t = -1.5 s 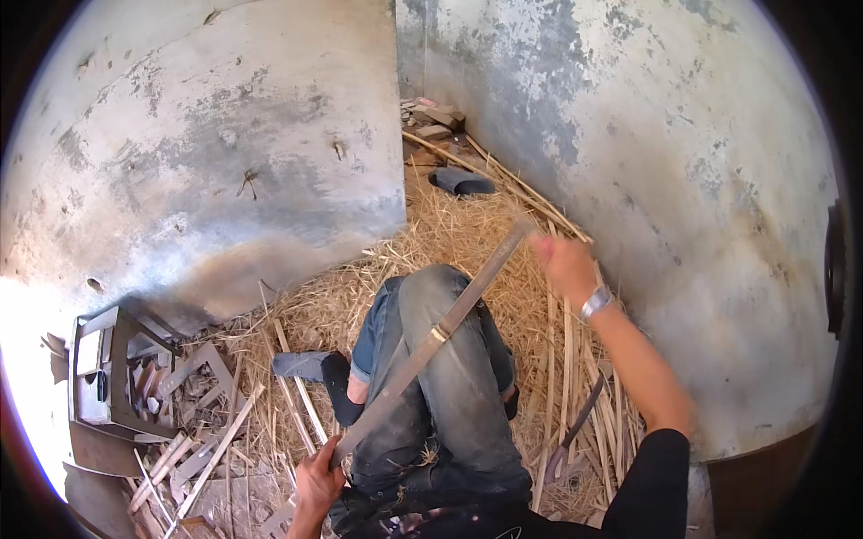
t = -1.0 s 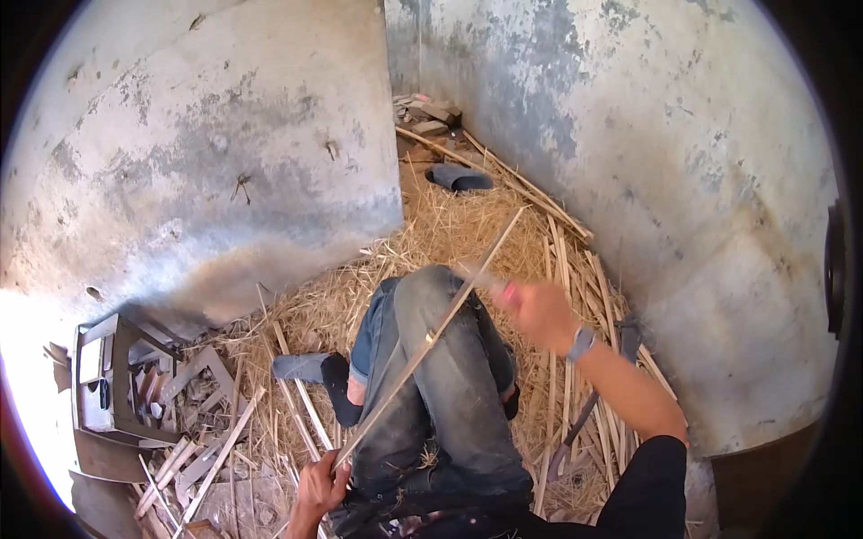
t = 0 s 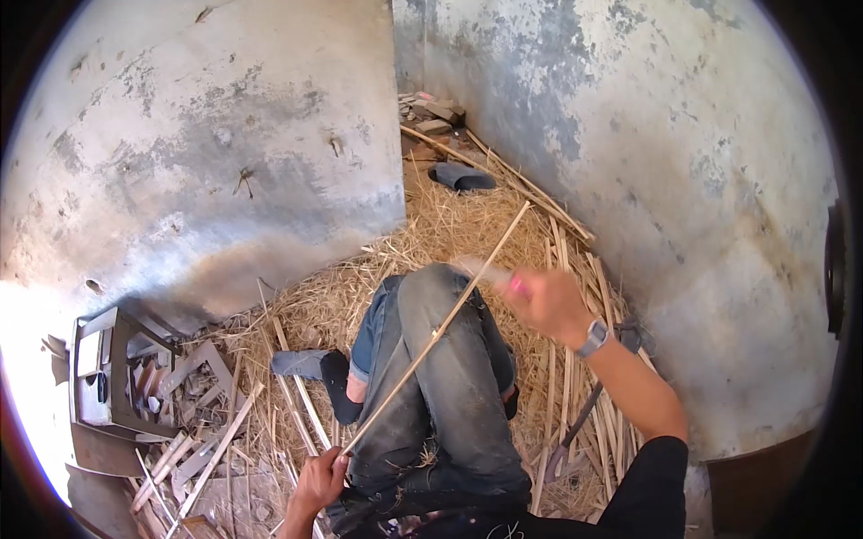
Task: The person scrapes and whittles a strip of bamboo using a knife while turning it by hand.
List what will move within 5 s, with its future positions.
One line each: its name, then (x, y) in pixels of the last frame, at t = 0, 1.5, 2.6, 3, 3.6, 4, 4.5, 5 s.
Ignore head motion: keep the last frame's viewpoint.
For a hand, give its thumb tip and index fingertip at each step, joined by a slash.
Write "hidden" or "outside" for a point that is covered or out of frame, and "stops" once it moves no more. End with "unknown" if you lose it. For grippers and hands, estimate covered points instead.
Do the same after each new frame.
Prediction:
long bamboo strip: (419, 357) (408, 372) (412, 362) (421, 354) (416, 352) (434, 338) (439, 365) (433, 364)
knife with pink handle: (504, 280) (530, 227) (551, 267) (513, 268) (514, 291) (493, 312) (492, 311) (475, 317)
left hand: (342, 455)/(348, 456) (335, 466)/(337, 471) (357, 457)/(338, 463) (359, 413)/(331, 371) unknown
right hand: (513, 269)/(529, 283) (524, 231)/(537, 256) (522, 273)/(535, 299) (467, 284)/(494, 297) (472, 291)/(489, 319) (475, 298)/(492, 327) (484, 320)/(511, 331) (462, 326)/(492, 325)

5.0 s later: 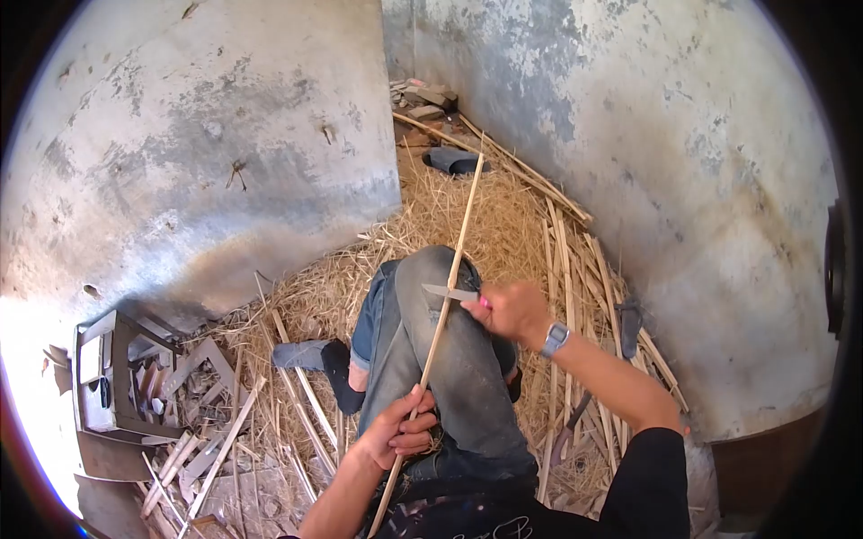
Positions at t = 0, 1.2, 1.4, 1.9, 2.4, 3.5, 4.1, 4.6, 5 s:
long bamboo strip: (434, 348) (429, 320) (404, 306) (442, 330) (443, 329) (446, 330) (432, 320) (415, 318) (436, 323)
knife with pink handle: (475, 298) (482, 232) (459, 229) (500, 164) (475, 248) (450, 348) (486, 235) (450, 298) (478, 216)
left hand: (415, 386)/(420, 411) (408, 357)/(415, 381) (385, 337)/(394, 361) (419, 370)/(428, 394) (418, 369)/(428, 393) (418, 381)/(427, 406) (408, 365)/(416, 384) (392, 361)/(402, 380) (411, 372)/(421, 393)
right hand: (462, 308)/(493, 306) (471, 240)/(498, 230) (445, 234)/(480, 238) (489, 161)/(489, 183) (453, 261)/(460, 260) (445, 359)/(474, 351) (473, 254)/(500, 246) (446, 314)/(475, 309) (474, 222)/(496, 230)

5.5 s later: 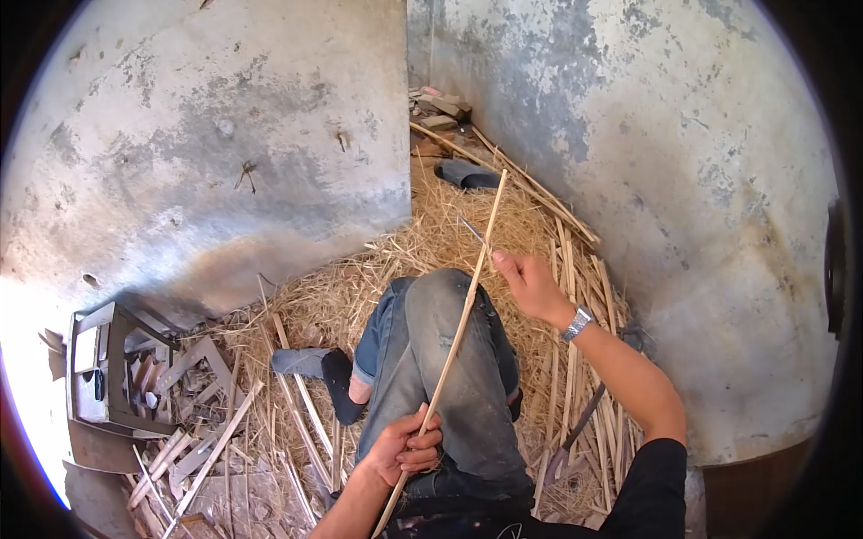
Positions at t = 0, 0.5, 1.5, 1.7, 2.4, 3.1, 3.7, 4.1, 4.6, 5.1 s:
long bamboo strip: (454, 349) (456, 355) (453, 359) (455, 349) (452, 360) (450, 357) (441, 376) (433, 386) stops
knife with pink handle: (488, 247) (506, 250) (517, 252) (562, 188) (524, 257) (494, 274) (495, 300) (472, 342) (556, 188) (488, 320)
left hand: (422, 405)/(428, 427) (419, 409)/(427, 432) (419, 406)/(425, 430) (419, 417)/(421, 440) (415, 419)/(418, 442) (417, 411)/(418, 436) (399, 442)/(396, 465) (396, 456)/(386, 473) (391, 465)/(378, 481) (391, 447)/(400, 475)
right hand: (495, 262)/(514, 284) (508, 257)/(525, 255) (530, 263)/(534, 266) (563, 194)/(568, 206) (495, 306)/(513, 300) (491, 287)/(514, 284) (490, 312)/(516, 314) (472, 350)/(501, 346) (552, 198)/(561, 220) (484, 329)/(507, 330)

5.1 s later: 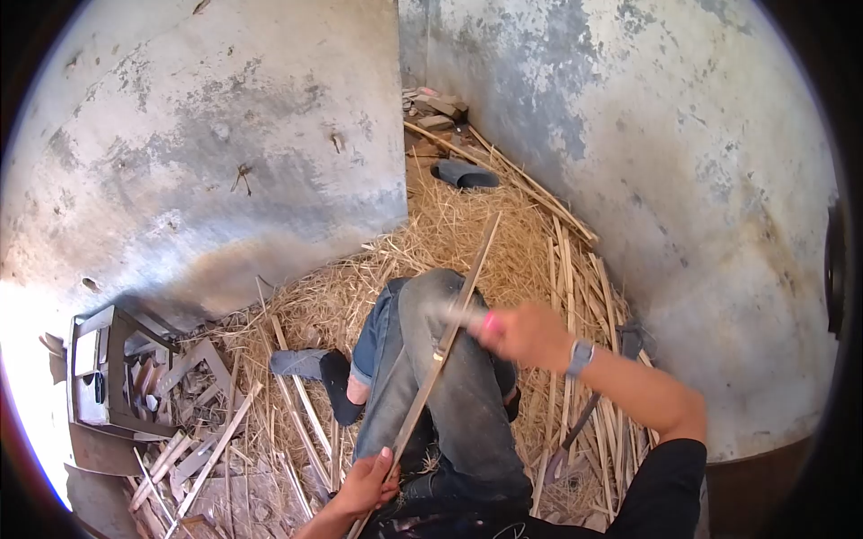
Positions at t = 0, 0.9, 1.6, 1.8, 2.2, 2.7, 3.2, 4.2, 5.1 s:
long bamboo strip: (426, 385) (422, 387) (426, 389) (425, 394) (425, 418) (445, 412) (448, 408) (439, 406) (439, 405)
knife with pink handle: (481, 319) (489, 302) (554, 226) (498, 244) (483, 353) (496, 332) (495, 331) (465, 385) (472, 370)
left hand: (386, 447)/(396, 475) (384, 444)/(392, 473) (381, 451)/(390, 481) (385, 449)/(391, 480) (427, 415)/(436, 437) (435, 400)/(439, 426) (434, 402)/(445, 426) (430, 399)/(427, 425) (432, 400)/(423, 428)
right hand: (477, 328)/(501, 329) (487, 296)/(508, 298) (537, 226)/(546, 243) (480, 263)/(483, 251) (464, 353)/(462, 343) (509, 338)/(500, 354) (504, 332)/(508, 354) (462, 388)/(489, 383) (469, 375)/(497, 373)

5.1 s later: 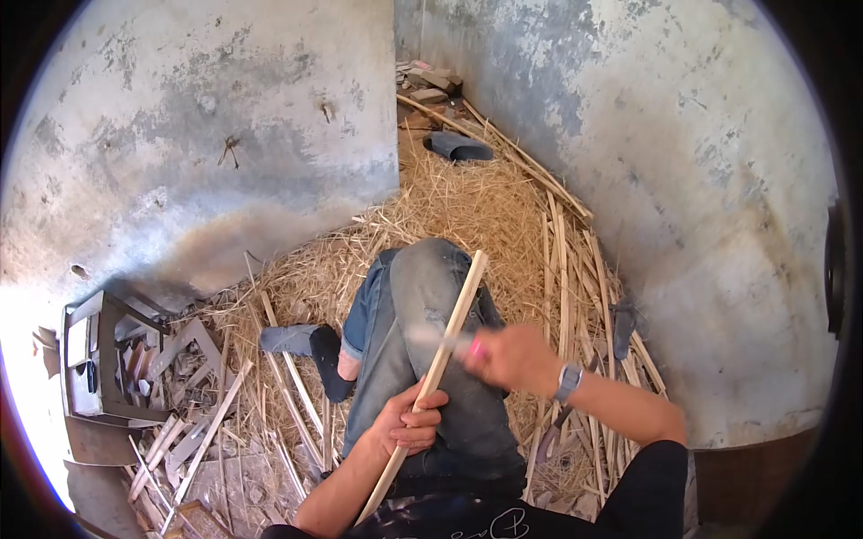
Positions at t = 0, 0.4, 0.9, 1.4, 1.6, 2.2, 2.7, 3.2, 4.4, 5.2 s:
knife with pink handle: (467, 345) (462, 340) (467, 339) (472, 342) (467, 345) (466, 372) (536, 245) (515, 282) (490, 279) (491, 273)
left hand: (424, 376)/(416, 405) (424, 382)/(413, 408) (429, 385)/(413, 410) (421, 376)/(431, 413) (423, 376)/(432, 412) (428, 390)/(437, 422) (428, 397)/(438, 420) (430, 396)/(440, 413) (422, 385)/(435, 412) (428, 389)/(438, 410)
right hand: (463, 350)/(492, 348) (459, 346)/(487, 343) (470, 335)/(497, 332) (463, 351)/(492, 351) (463, 352)/(492, 352) (464, 373)/(495, 370) (528, 258)/(546, 282) (520, 276)/(517, 294) (496, 278)/(498, 294) (494, 276)/(503, 284)

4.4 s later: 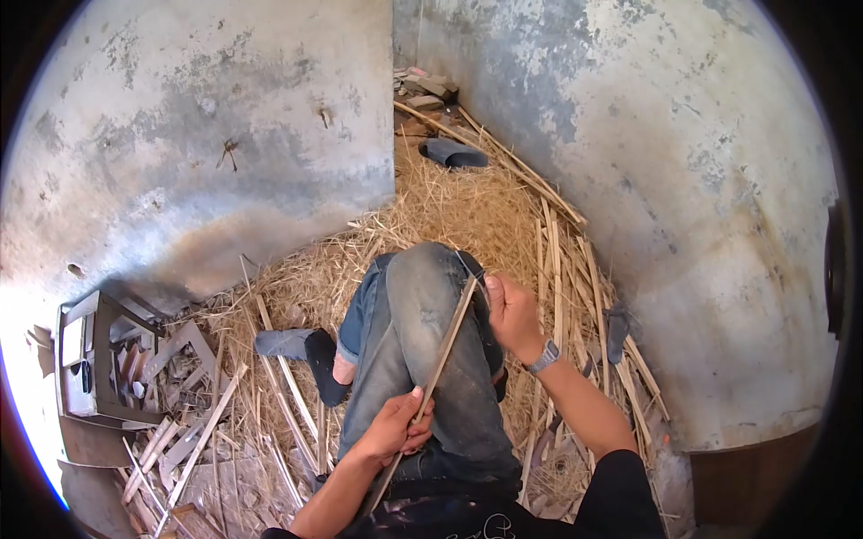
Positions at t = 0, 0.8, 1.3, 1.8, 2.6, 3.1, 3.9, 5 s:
knife with pink handle: (484, 282) (486, 276) (466, 322) (473, 322) (479, 366) (472, 341) (453, 366) (471, 334)
left hand: (417, 386)/(431, 413) (424, 390)/(434, 411) (422, 389)/(432, 408) (421, 387)/(432, 408) (414, 401)/(437, 416) (410, 397)/(434, 413) (409, 394)/(434, 411) (400, 399)/(421, 426)
right hand: (490, 281)/(492, 297) (488, 279)/(498, 287) (471, 323)/(486, 331) (473, 327)/(483, 334) (477, 383)/(477, 354) (471, 352)/(475, 326) (462, 377)/(460, 356) (475, 343)/(475, 324)

